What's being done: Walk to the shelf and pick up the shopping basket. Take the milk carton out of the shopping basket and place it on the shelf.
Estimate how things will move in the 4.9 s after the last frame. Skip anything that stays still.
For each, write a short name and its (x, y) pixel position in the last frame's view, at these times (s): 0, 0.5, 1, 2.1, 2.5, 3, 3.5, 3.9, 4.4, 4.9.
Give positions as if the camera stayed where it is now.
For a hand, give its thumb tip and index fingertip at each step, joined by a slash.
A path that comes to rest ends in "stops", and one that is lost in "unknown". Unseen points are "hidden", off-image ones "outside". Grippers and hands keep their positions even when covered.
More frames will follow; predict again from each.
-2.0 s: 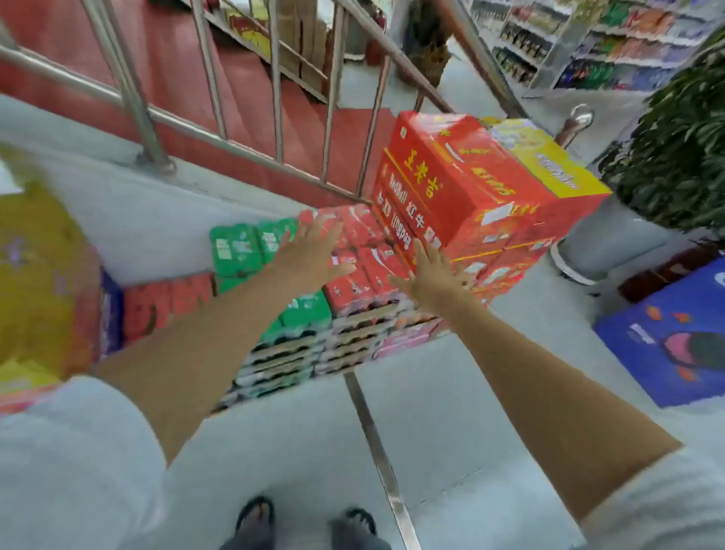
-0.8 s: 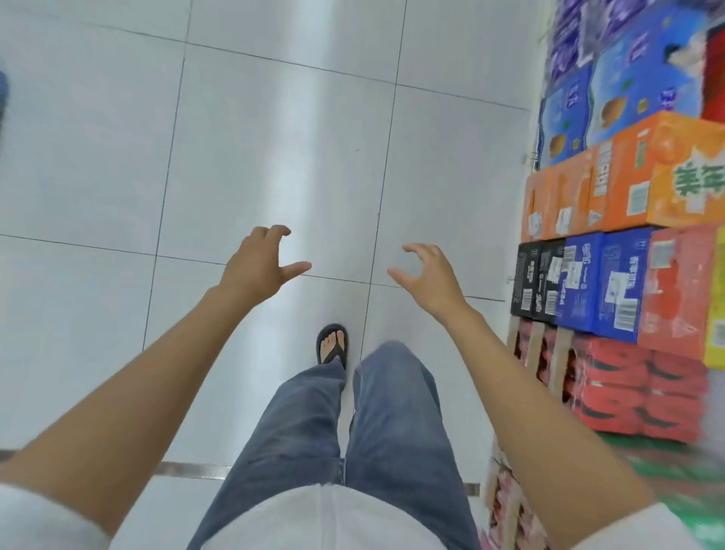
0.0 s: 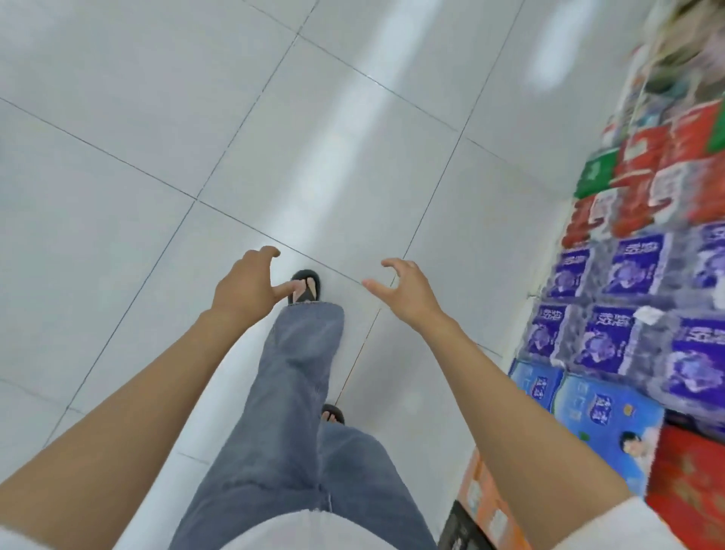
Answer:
left hand: (300, 281)/(274, 253) (328, 17)/(305, 4) outside outside outside outside outside outside outside outside
right hand: (363, 279)/(380, 263) (393, 23)/(401, 27) outside outside outside outside outside outside outside outside

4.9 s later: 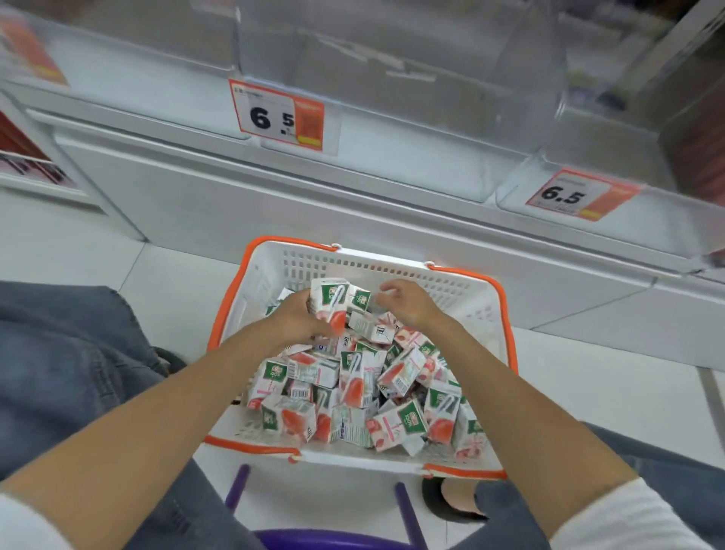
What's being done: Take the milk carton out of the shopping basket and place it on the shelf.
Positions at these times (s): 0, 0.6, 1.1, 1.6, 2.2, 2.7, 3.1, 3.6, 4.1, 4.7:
small peach drink carton: (330, 304) (320, 289) (305, 242) (270, 230) outside outside outside stops
small peach drink carton: (385, 319) (365, 275) (337, 240) (286, 245) (26, 23) outside outside outside stops
small peach drink carton: hidden hidden hidden hidden hidden hidden hidden hidden (274, 338) (308, 326)
left hand: (341, 340)/(334, 308) (339, 314)/(326, 285) (338, 254)/(329, 257) (298, 279)/(298, 231) (82, 103)/outside outside (3, 22)/outside (14, 30)/outside (283, 248)/(266, 219) (323, 340)/(317, 319)
right hand: (371, 295)/(379, 291) (362, 287)/(379, 263) (342, 246)/(348, 236) (287, 248)/(303, 198) (56, 66)/(110, 5) outside outside/(1, 12) outside (319, 253)/(313, 234) (361, 370)/(363, 353)

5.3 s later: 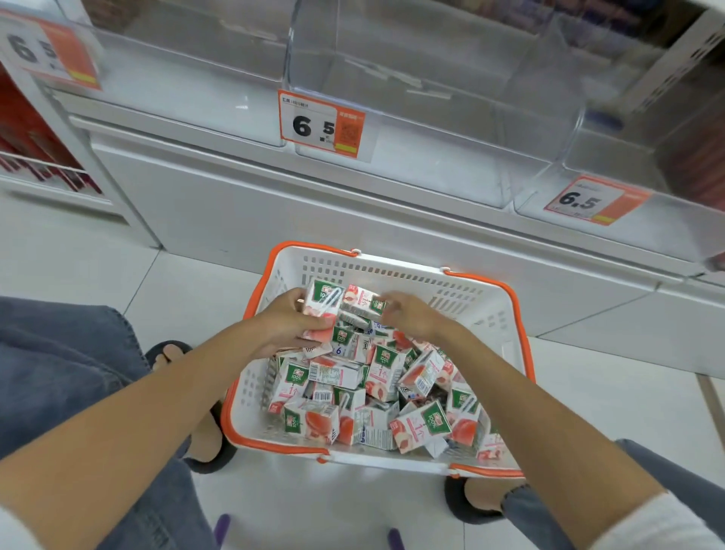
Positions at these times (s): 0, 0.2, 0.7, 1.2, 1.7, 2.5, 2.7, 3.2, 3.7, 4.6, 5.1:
small peach drink carton: (322, 311) (316, 317) (299, 247) (118, 53) outside outside stops
small peach drink carton: (384, 372) (380, 372) (325, 258) (125, 61) outside outside stops
small peach drink carton: hidden hidden hidden hidden hidden hidden hidden (305, 329) (354, 323) (327, 303) (329, 287)
small peach drink carton: hidden hidden hidden hidden hidden hidden hidden hidden (378, 348) (365, 349) (363, 265)
left hand: (334, 325)/(324, 301) (330, 331)/(320, 306) (340, 268)/(311, 244) (179, 137)/(167, 45) (83, 36)/outside (85, 42)/outside (80, 36)/outside (291, 223)/(275, 197) (362, 332)/(354, 314) (328, 310)/(325, 289) (327, 269)/(335, 278)
right hand: (375, 320)/(377, 302) (387, 373)/(384, 349) (332, 249)/(320, 225) (157, 106)/(151, 40) outside outside outside (317, 200)/(309, 189) (417, 349)/(427, 333) (376, 364)/(362, 334) (371, 266)/(367, 247)

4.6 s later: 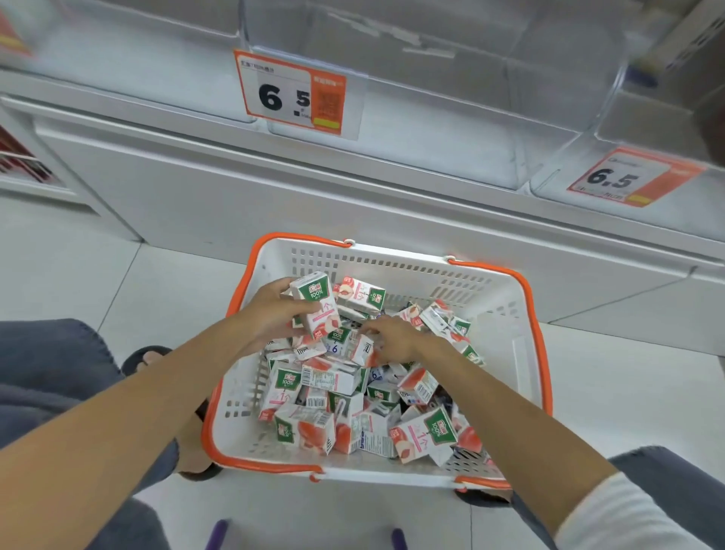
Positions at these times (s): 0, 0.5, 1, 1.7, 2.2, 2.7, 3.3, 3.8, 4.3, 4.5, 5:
small peach drink carton: (316, 304) (316, 287) (294, 254) (138, 30) outside outside outside outside outside stops
small peach drink carton: (362, 348) (354, 261) (319, 268) (133, 105) outside outside outside outside outside stops
small peach drink carton: hidden hidden hidden hidden hidden hidden hidden hidden hidden (273, 347) (314, 341)
left hand: (319, 310)/(316, 286) (315, 265)/(325, 274) (328, 272)/(313, 245) (167, 166)/(159, 49) outside (26, 26)/outside (24, 22)/outside (21, 21)/outside (42, 17)/outside (193, 155)/(166, 129) (327, 341)/(319, 332)
right hand: (375, 363)/(360, 330) (364, 261)/(359, 238) (327, 274)/(329, 242) (137, 131)/(129, 52) outside outside outside outside outside (225, 117)/(216, 105) (414, 347)/(419, 332)

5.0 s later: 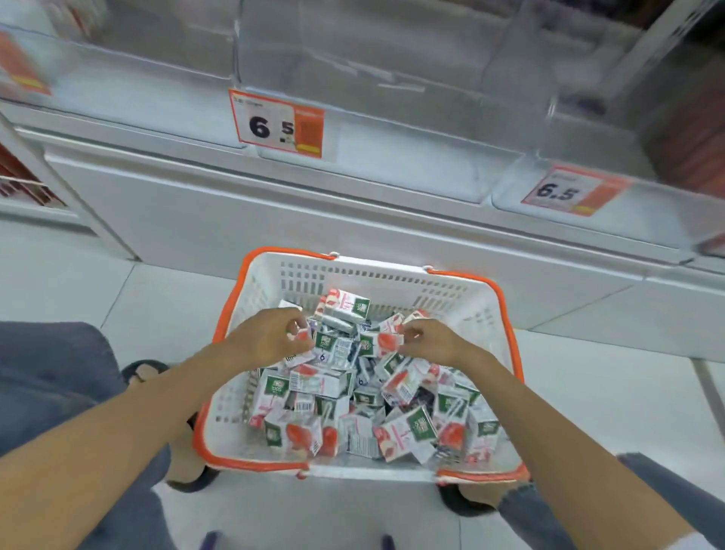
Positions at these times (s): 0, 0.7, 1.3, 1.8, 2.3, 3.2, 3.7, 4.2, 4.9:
small peach drink carton: (299, 344) (339, 326) (285, 326) (291, 295) (251, 239) outside outside (16, 1) (22, 5)
small peach drink carton: (318, 381) (318, 381) (317, 381) (331, 304) (280, 268) outside (4, 22) stops
left hand: (312, 345)/(305, 337) (341, 309)/(345, 324) (290, 323)/(279, 304) (308, 291)/(295, 273) (288, 295)/(263, 222) (19, 73)/outside (5, 88)/outside (13, 91)/outside (277, 300)/(266, 277)
right hand: (395, 350)/(400, 338) (344, 348)/(351, 285) (326, 397)/(335, 366) (311, 286)/(329, 278) (268, 270)/(267, 194) outside/(36, 4) (26, 37)/(36, 31) outside/(37, 14) (354, 310)/(350, 302)

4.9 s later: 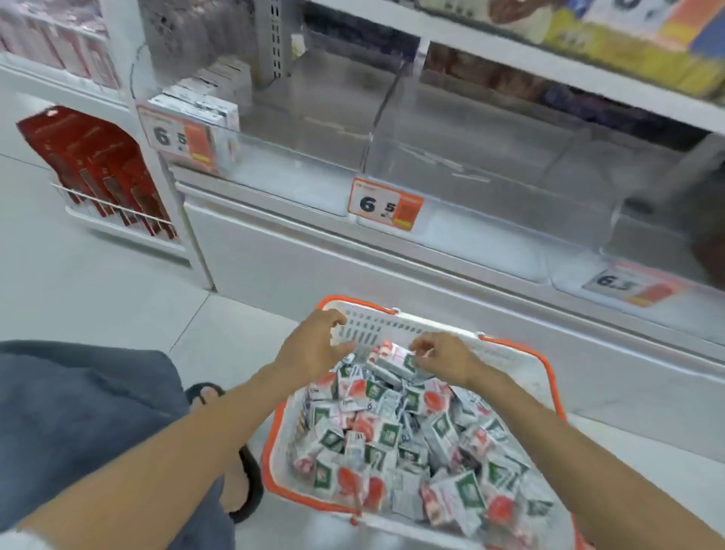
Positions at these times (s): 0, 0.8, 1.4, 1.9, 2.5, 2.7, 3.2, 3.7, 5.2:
small peach drink carton: (352, 388) (375, 375) (345, 350) (330, 283) (285, 83) (272, 74) (237, 86) (238, 87) hidden
small peach drink carton: hidden (404, 371) (390, 354) (339, 295) (265, 104) (252, 73) (230, 98) (231, 101) hidden
small peach drink carton: hidden hidden hidden (321, 377) (321, 377) hidden hidden hidden (366, 378)
left hand: (354, 345)/(344, 324) (380, 374)/(377, 371) (350, 351)/(348, 332) (352, 327)/(346, 270) (275, 149)/(232, 64) (241, 142)/(208, 67) (233, 148)/(203, 86) (233, 151)/(199, 86) (382, 391)/(379, 379)
right hand: (415, 364)/(411, 356) (386, 354)/(382, 343) (393, 363)/(395, 338) (336, 292)/(328, 258) (265, 110)/(273, 85) (252, 78)/(264, 78) (219, 76)/(224, 87) (232, 89)/(254, 82) (392, 382)/(393, 376)

